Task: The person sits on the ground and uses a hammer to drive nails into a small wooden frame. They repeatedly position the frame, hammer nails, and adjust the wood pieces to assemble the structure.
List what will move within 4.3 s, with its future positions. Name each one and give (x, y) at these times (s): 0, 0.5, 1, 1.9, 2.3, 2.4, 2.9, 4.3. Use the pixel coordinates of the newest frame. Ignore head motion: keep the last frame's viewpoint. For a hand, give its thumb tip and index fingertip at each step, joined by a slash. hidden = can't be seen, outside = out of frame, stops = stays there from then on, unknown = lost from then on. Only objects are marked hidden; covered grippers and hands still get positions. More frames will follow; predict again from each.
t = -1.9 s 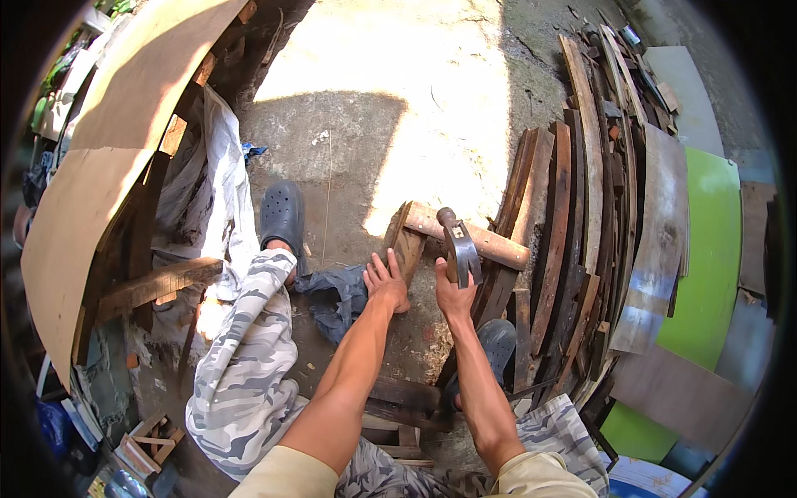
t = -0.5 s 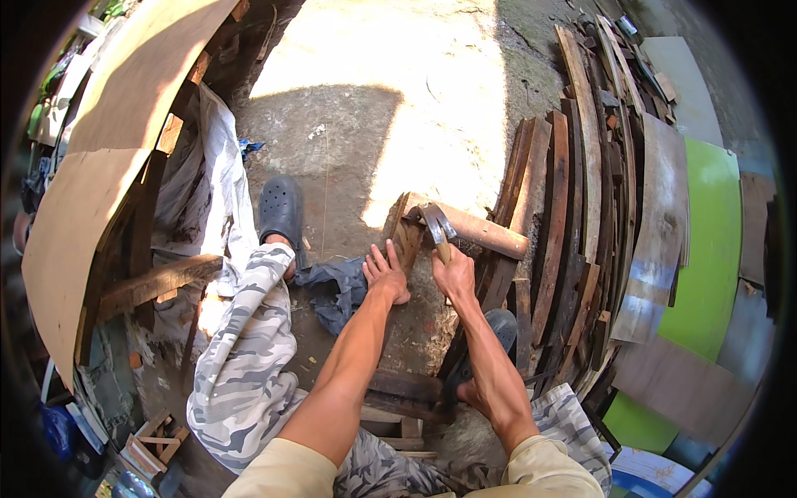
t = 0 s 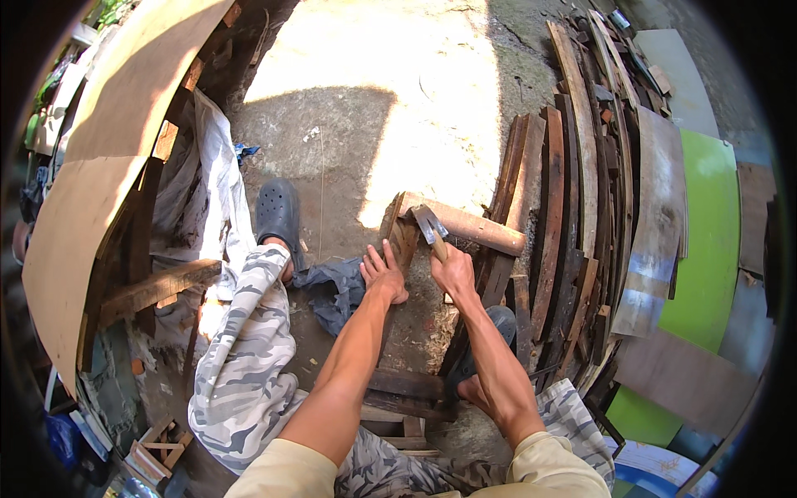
claw hammer with wooden handle: (433, 235) (428, 237) (432, 241) (436, 235) (443, 282) (437, 305) (431, 339) (400, 316)
dark grey plastic bag: (330, 293) (330, 293) (330, 293) (330, 293) (330, 293) (330, 293) (330, 293) (353, 277)
left hand: (398, 294)/(380, 240) (399, 293)/(379, 240) (401, 295)/(381, 241) (403, 297)/(377, 242) (400, 287)/(374, 233) (396, 283)/(371, 234) (377, 317)/(372, 311) (352, 283)/(348, 283)
right hand: (433, 251)/(438, 249) (429, 255)/(433, 252) (431, 256)/(438, 258) (426, 249)/(431, 251) (427, 304)/(435, 309) (423, 322)/(432, 329) (418, 351)/(421, 359) (393, 332)/(405, 345)

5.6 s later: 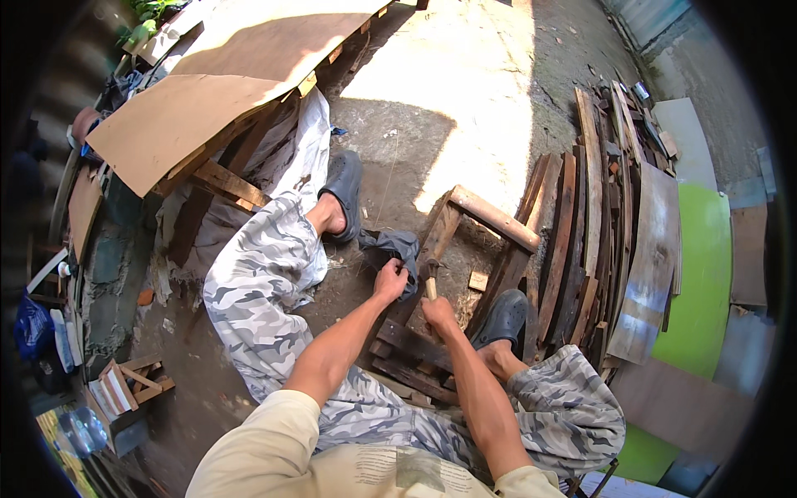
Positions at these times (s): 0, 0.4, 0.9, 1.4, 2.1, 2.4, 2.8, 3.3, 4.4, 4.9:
claw hammer with wooden handle: (431, 284) (437, 284) (433, 287) (433, 286) (468, 285) (511, 279) (506, 285) stops
small metal nail: hidden hidden hidden hidden hidden hidden (490, 243) (509, 234) stops
left hand: (407, 268)/(401, 266) (393, 250)/(389, 252) (396, 252)/(390, 251) (374, 257)/(370, 257) (416, 251)/(419, 249) (461, 266)/(458, 267) (501, 245)/(495, 239) (516, 236)/(511, 229) (517, 240)/(514, 234) (516, 240)/(516, 235)
right hand: (421, 298)/(426, 311) (427, 297)/(432, 311) (425, 299)/(430, 317) (422, 296)/(426, 312) (454, 291)/(456, 302) (502, 283)/(498, 296) (500, 291)/(493, 307) (501, 290)/(496, 311) stops

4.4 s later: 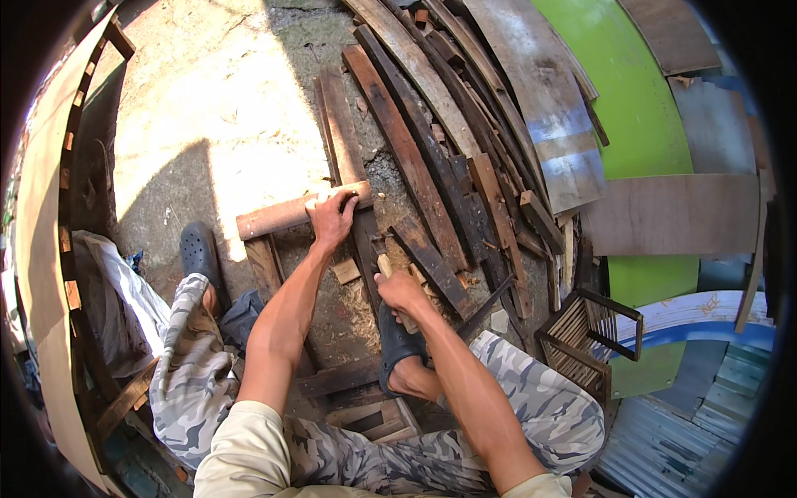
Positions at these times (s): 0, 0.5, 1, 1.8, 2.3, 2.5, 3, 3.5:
claw hammer with wooden handle: (384, 263) (383, 262) (396, 235) (385, 228) (387, 226) (389, 227) (396, 218) (396, 230)
left hand: (355, 199)/(350, 194) (354, 200)/(351, 194) (360, 205)/(359, 198) (358, 207)/(359, 199) (359, 207)/(359, 200) (360, 208)/(358, 202) (340, 194)/(333, 190) (331, 198)/(330, 190)
right hand: (378, 275)/(388, 299) (377, 277)/(389, 299) (387, 250)/(397, 256) (373, 238)/(386, 237) (376, 235)/(388, 229) (377, 237)/(390, 232) (385, 231)/(395, 233) (378, 244)/(391, 237)

